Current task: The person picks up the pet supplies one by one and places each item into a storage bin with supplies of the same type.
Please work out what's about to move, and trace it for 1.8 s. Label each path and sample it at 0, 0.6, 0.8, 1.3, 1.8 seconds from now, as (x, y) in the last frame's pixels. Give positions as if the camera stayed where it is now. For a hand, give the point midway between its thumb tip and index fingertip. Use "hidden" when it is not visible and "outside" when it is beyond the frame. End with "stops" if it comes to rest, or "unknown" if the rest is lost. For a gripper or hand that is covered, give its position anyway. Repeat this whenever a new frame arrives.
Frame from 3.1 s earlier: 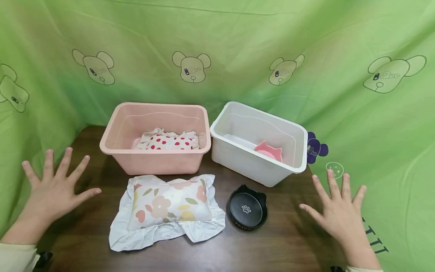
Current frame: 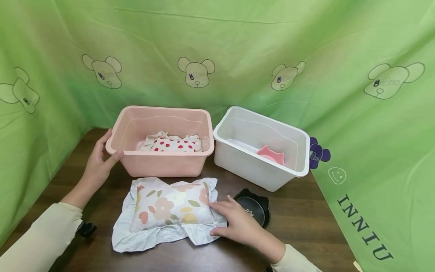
right hand: (222, 217) (217, 209) (217, 208) (222, 201) unknown

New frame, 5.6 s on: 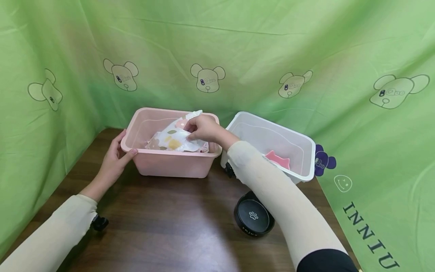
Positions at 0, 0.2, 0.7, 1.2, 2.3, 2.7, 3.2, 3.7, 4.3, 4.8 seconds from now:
right hand: (198, 136) (201, 138) (205, 138) (218, 137) (249, 151) (261, 159) (275, 173) (286, 193) (289, 201) (281, 204)

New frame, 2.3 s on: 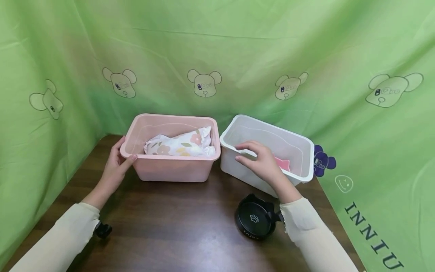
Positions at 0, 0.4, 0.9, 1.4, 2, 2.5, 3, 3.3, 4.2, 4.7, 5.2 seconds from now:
black cat-ear pet bowl: (255, 218) (255, 218) (255, 218) (255, 218) (255, 218) (255, 217) (255, 217) (256, 217) (260, 214) (264, 208) (269, 191)
right hand: (247, 153) (259, 161) (273, 175) (285, 194) (288, 202) (281, 206) (282, 206) (282, 205) (282, 197) (282, 188) (286, 173)

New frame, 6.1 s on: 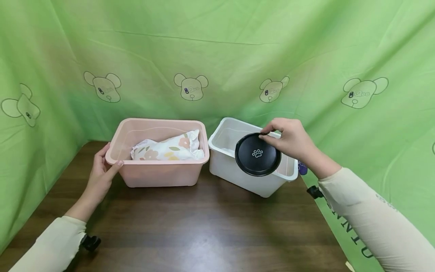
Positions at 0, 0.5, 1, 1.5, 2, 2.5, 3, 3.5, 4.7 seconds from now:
black cat-ear pet bowl: (258, 154) (254, 137) (244, 138) (236, 147) (235, 152) stops
right hand: (273, 136) (268, 120) (256, 124) (248, 134) (245, 145) (245, 147) (245, 141) (250, 133) (269, 129)

